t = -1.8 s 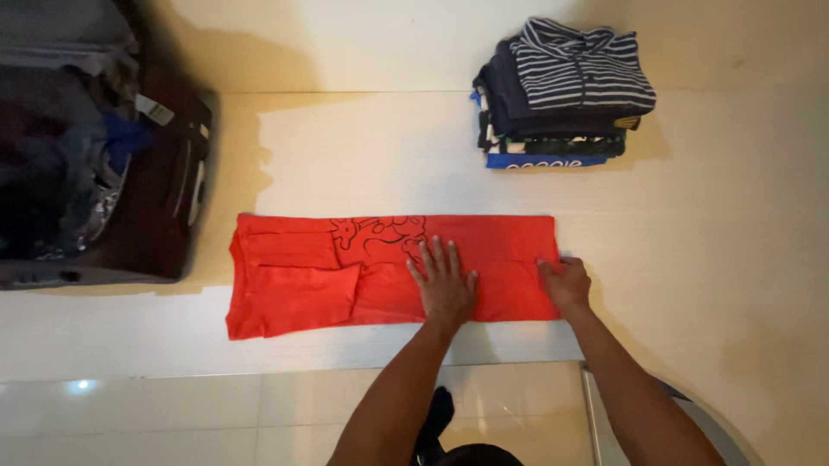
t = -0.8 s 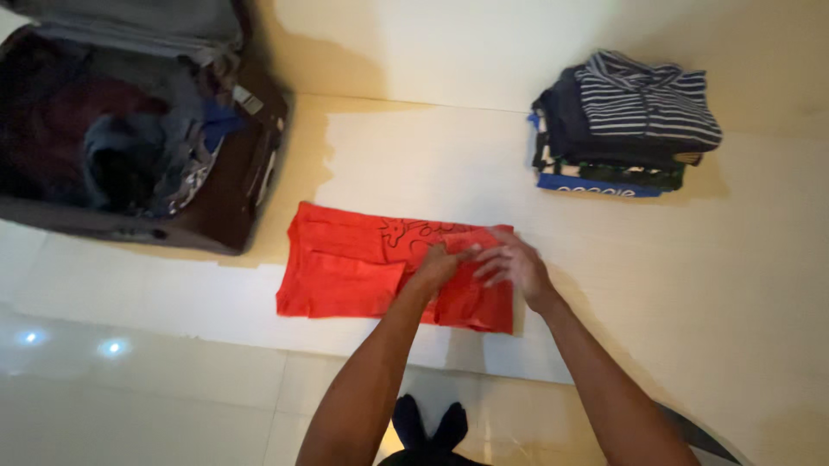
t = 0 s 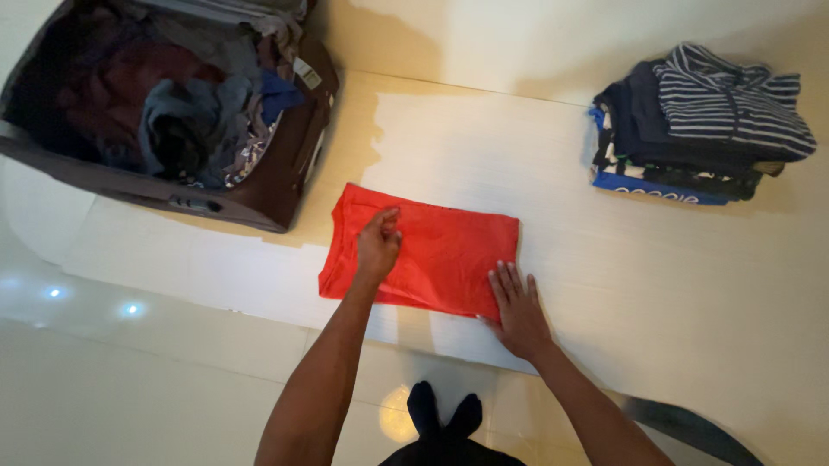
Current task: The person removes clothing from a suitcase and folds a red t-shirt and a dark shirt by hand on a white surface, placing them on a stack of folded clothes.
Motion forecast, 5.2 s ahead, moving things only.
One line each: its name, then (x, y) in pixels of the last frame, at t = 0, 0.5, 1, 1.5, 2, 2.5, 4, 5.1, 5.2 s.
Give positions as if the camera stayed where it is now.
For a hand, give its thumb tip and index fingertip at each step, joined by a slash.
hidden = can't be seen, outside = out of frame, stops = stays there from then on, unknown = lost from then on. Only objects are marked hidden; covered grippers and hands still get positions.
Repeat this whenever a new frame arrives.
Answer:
red t-shirt: (421, 255) (428, 261) (428, 261) (428, 261) (543, 286) (544, 288) (523, 287) (521, 268) (519, 268)
left hand: (398, 235)/(395, 212) (416, 253)/(380, 229) (415, 270)/(404, 247) (481, 293)/(471, 260) (517, 297)/(507, 264) (566, 320)/(564, 287) (508, 299)/(501, 269) (475, 262)/(457, 259) (477, 264)/(457, 259)
right hand: (476, 317)/(493, 268) (493, 252)/(504, 227) (490, 261)/(513, 236) (505, 308)/(528, 272) (612, 306)/(638, 291) (631, 299)/(632, 291) (549, 295)/(571, 283) (495, 321)/(493, 283) (530, 298)/(537, 285)

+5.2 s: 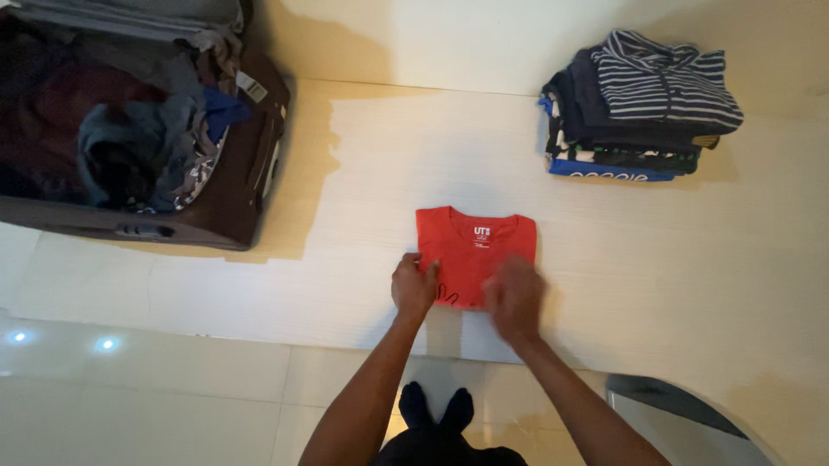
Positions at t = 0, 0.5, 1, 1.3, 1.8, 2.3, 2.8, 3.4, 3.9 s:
red t-shirt: (477, 259) (475, 266) (478, 265) (477, 267) (476, 270) (542, 252) (609, 239) (617, 229) (617, 229)
left hand: (437, 260)/(418, 257) (432, 228)/(424, 227) (430, 230)/(436, 225) (445, 230)/(431, 224) (444, 239)/(426, 222) (497, 236)/(487, 218) (568, 219)/(542, 211) (610, 107)/(593, 120) (605, 101)/(595, 111)
right hand: (490, 287)/(496, 274) (533, 238)/(521, 249) (530, 241)/(530, 232) (523, 253)/(530, 246) (510, 265)/(524, 239) (577, 243)/(590, 224) (643, 229)/(644, 228) (710, 129)/(699, 144) (700, 114)/(688, 112)

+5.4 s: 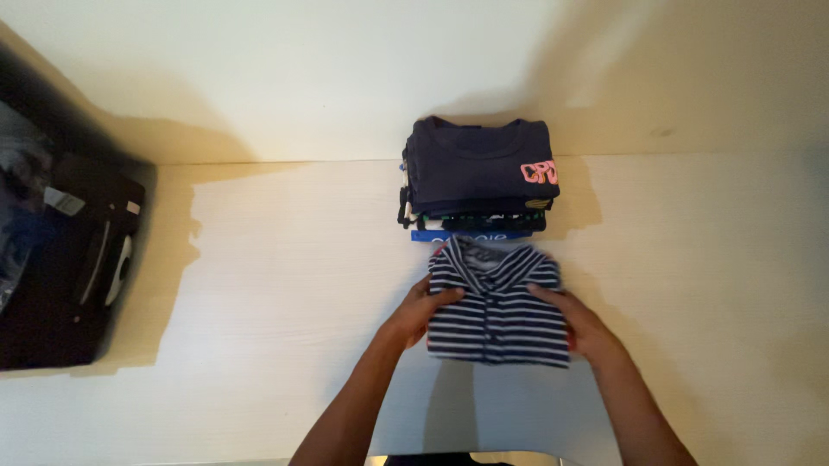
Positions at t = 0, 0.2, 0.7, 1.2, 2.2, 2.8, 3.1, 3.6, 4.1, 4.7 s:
red t-shirt: (570, 337) (568, 214) (529, 102) (527, 114) stops
navy and white striped polo shirt: (497, 307) (501, 270) (477, 144) (485, 157) (372, 177) stops
left hand: (457, 292)/(450, 286) (455, 257)/(452, 238) (441, 143)/(403, 123) (449, 166)/(447, 150) (82, 260)/(80, 248) outside outside outside outside outside
right hand: (532, 290)/(529, 298) (557, 252)/(543, 248) (536, 143)/(549, 127) (528, 186)/(535, 164) (149, 260)/(137, 239) outside outside outside outside outside

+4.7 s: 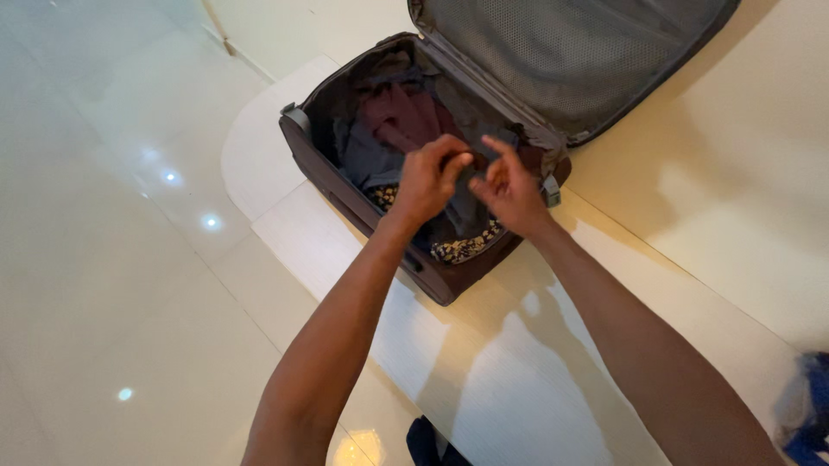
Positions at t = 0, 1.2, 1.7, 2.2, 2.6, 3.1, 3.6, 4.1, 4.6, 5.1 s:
dark maroon shirt: (407, 120) (466, 115) (443, 66) (576, 82) (658, 143) (769, 319) (626, 373) (631, 400) (633, 399) (647, 426)
left hand: (466, 154)/(462, 150) (431, 81)/(459, 62) (346, 32)/outside (410, 52)/(416, 15) (489, 51)/(522, 60) (595, 235)/(646, 207) (507, 364)/(507, 349) (492, 398)/(512, 384) (508, 406)/(512, 395) (572, 376)/(560, 375)
right hand: (470, 191)/(478, 169) (505, 149)/(519, 125) (539, 100)/(486, 123) unknown

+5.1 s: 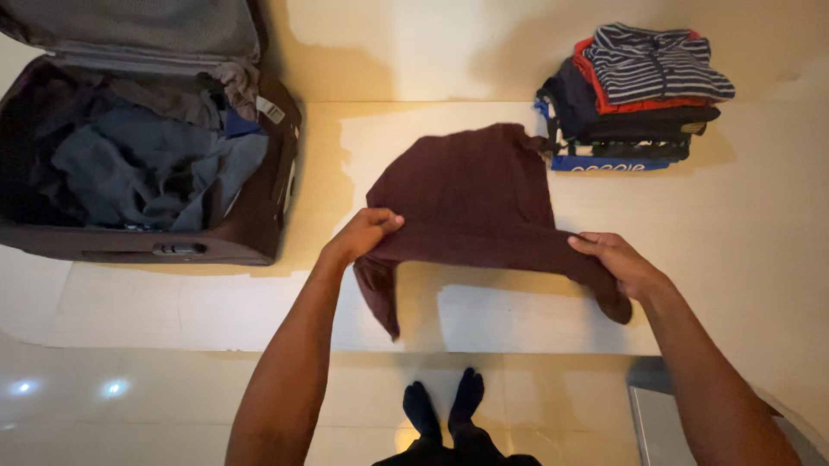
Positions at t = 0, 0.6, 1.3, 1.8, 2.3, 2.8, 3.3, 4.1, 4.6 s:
dark maroon shirt: (473, 210) (465, 210) (429, 231) (502, 329) (478, 287) (475, 277) (489, 291) stops
left hand: (401, 221)/(398, 228) (481, 237)/(487, 228) (318, 175)/(325, 175) (343, 256)/(352, 266) (330, 228)/(327, 224) (334, 196)/(320, 194) (434, 300)/(402, 278) (374, 269)/(363, 270) (354, 261)/(345, 258)
right hand: (571, 235)/(562, 239) (507, 230)/(499, 234) (581, 224)/(584, 214) (625, 340)/(624, 325) (583, 236)/(591, 241) (586, 206)/(611, 197) (535, 303)/(560, 278) (454, 298)/(459, 272) (477, 286)/(480, 270)

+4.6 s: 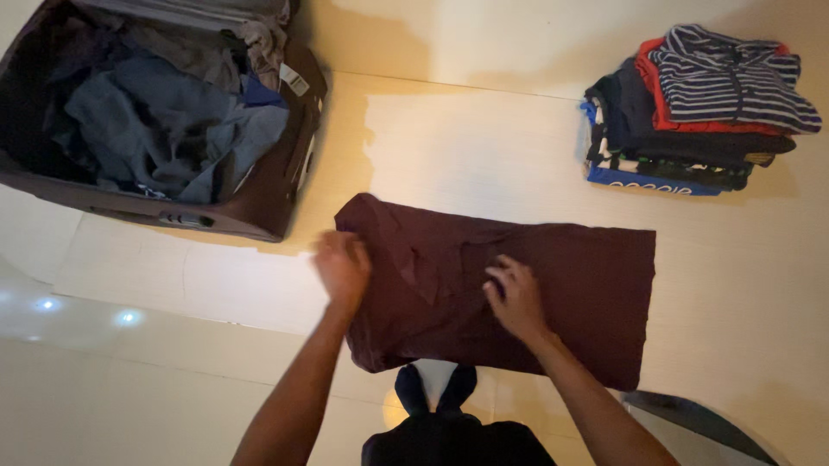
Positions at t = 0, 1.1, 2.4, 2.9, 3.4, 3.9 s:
dark maroon shirt: (499, 295) (482, 288) (500, 297) stops
left hand: (362, 247)/(353, 243) (357, 160)/(357, 171) (361, 250)/(362, 238) (361, 270)/(364, 248) (352, 219)/(354, 210) (346, 204)/(345, 200)
right hand: (488, 288)/(493, 271) (624, 231)/(635, 229) (658, 260)/(666, 263) (636, 286)/(637, 278) (636, 260)/(638, 255) (649, 247)/(657, 249)

